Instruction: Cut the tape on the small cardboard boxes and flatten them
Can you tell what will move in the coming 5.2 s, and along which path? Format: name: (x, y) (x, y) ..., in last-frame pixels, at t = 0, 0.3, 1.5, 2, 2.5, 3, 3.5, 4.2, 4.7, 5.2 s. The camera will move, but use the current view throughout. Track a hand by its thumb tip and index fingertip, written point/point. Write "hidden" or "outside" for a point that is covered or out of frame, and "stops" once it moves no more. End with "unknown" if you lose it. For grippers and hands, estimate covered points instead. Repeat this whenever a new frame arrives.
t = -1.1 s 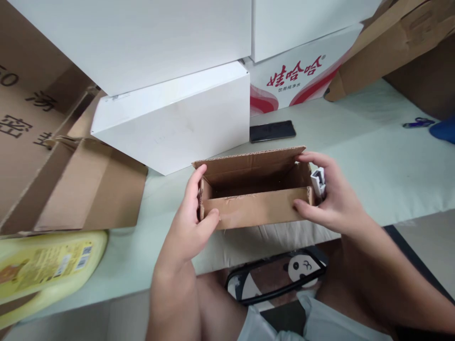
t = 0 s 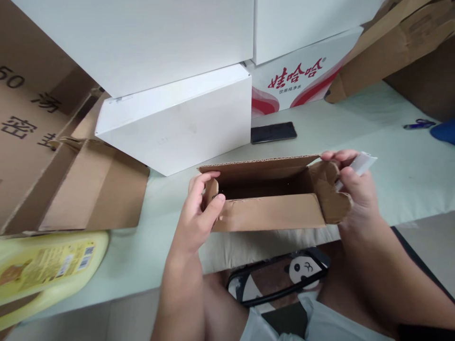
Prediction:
small brown cardboard box: (269, 195) (264, 191) (267, 192) (265, 190) (264, 191) (266, 192) (268, 193) (267, 199) (247, 193) (253, 191)
white utility knife: (351, 172) (352, 168) (336, 169) (335, 172) (332, 171) (332, 172) (334, 166) (330, 168) (308, 174) (304, 176)
left hand: (224, 191)/(221, 175) (210, 183)/(219, 173) unknown

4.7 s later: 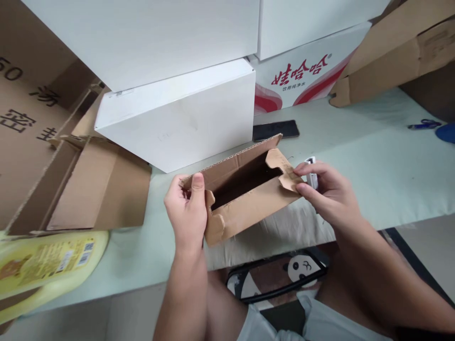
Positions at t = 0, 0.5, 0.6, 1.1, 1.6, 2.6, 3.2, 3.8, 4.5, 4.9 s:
small brown cardboard box: (249, 191) (254, 190) (254, 189) (259, 171) (269, 179) (266, 181) stops
white utility knife: (311, 173) (308, 174) (308, 173) (320, 179) (321, 181) (304, 182) (301, 187) (302, 188) (301, 189) (305, 187)
left hand: (203, 169)/(199, 188) (251, 224)/(239, 188) (247, 221)/(243, 183) (224, 176)/(236, 172) (241, 185)/(244, 189) (243, 189)/(239, 167) (240, 187)/(237, 169) (251, 199)/(243, 168) (248, 196)/(241, 168) (246, 198)/(240, 167)
right hand: (294, 184)/(297, 177) (289, 186)/(290, 177) (292, 184)/(290, 176) (331, 177)/(306, 157) (308, 181)/(300, 171) (296, 196)/(283, 186) (289, 196)/(282, 194) (291, 196)/(286, 194) (297, 192)/(290, 174) (300, 197)/(306, 166)

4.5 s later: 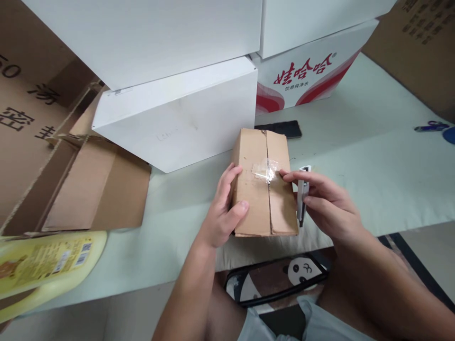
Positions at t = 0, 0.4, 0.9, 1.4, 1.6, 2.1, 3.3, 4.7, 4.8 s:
small brown cardboard box: (264, 184) (263, 184) (264, 184) (264, 182) (263, 180) (261, 181) (280, 192) (283, 197) (284, 196)
white utility knife: (303, 193) (308, 191) (307, 192) (305, 192) (304, 189) (315, 219) (366, 197) (362, 209) (362, 212)
left hand: (248, 200)/(241, 169) (246, 202)/(240, 169) (245, 203)/(240, 169) (245, 202)/(241, 169) (244, 203)/(238, 168) (240, 200)/(244, 171) (271, 218)/(271, 190) (276, 221)/(279, 193) (278, 221)/(280, 193)
right hand: (299, 196)/(292, 177) (302, 201)/(309, 170) (302, 200)/(308, 165) (299, 199)/(300, 170) (298, 202)/(300, 175) (298, 196)/(304, 175) (343, 186)/(323, 183) (316, 191)/(309, 184) (309, 192)/(309, 188)

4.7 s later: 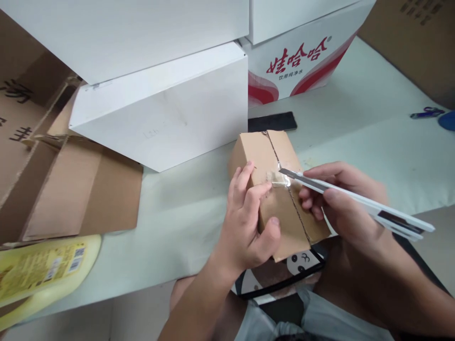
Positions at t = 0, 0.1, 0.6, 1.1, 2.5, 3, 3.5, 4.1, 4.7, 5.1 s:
white utility knife: (359, 202) (358, 205) (343, 206) (342, 202) (359, 210) (366, 208) (353, 207) (360, 210) (363, 205) (364, 205)
left hand: (271, 218)/(274, 189) (273, 218)/(275, 189) (278, 218)/(279, 189) (278, 218)/(280, 191) (270, 216)/(276, 189) (268, 216)/(275, 190) (269, 216)/(276, 190) (270, 216)/(277, 190) (265, 215)/(274, 189) (262, 217)/(272, 189)
right hand: (311, 185)/(304, 178) (305, 186)/(305, 182) (299, 186)/(298, 182) (297, 183)/(297, 180) (304, 193)/(303, 192) (310, 192)/(314, 190) (299, 187)/(303, 184) (306, 192)/(307, 193) (302, 189)/(310, 190) (305, 191)/(311, 189)

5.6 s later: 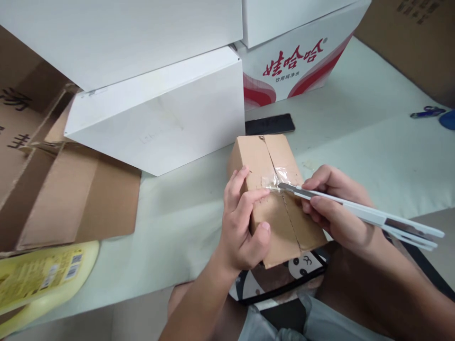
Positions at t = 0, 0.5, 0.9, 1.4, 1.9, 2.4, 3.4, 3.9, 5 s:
white utility knife: (363, 212) (355, 216) (337, 209) (355, 209) (361, 209) (355, 215) (352, 216) (347, 207) (351, 213)
right hand: (302, 198)/(308, 196) (302, 199)/(305, 198) (301, 195)/(306, 194) (308, 193)/(305, 189) (320, 194)/(307, 189) (307, 202)/(294, 194) (306, 201)/(301, 199) (309, 195)/(306, 192) (309, 200)/(306, 198)

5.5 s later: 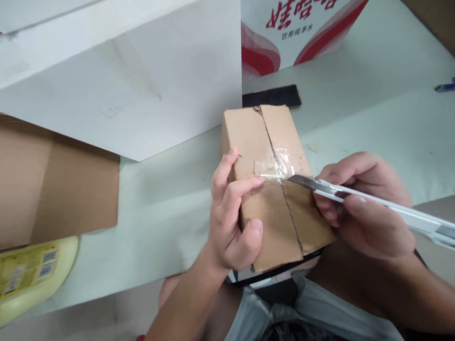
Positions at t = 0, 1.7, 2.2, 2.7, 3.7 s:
small brown cardboard box: (274, 186) (212, 180) (276, 192) (282, 195) (237, 192)
white utility knife: (380, 208) (330, 178) (384, 187) (343, 223) (331, 200)
left hand: (261, 221)/(264, 184) (174, 190)/(164, 166) (224, 196)/(226, 167) (284, 257)/(261, 161) (252, 224)/(221, 190)
right hand: (337, 194)/(335, 189) (290, 157)/(289, 155) (326, 181)/(329, 154) (287, 197)/(293, 162) (283, 182)/(287, 160)

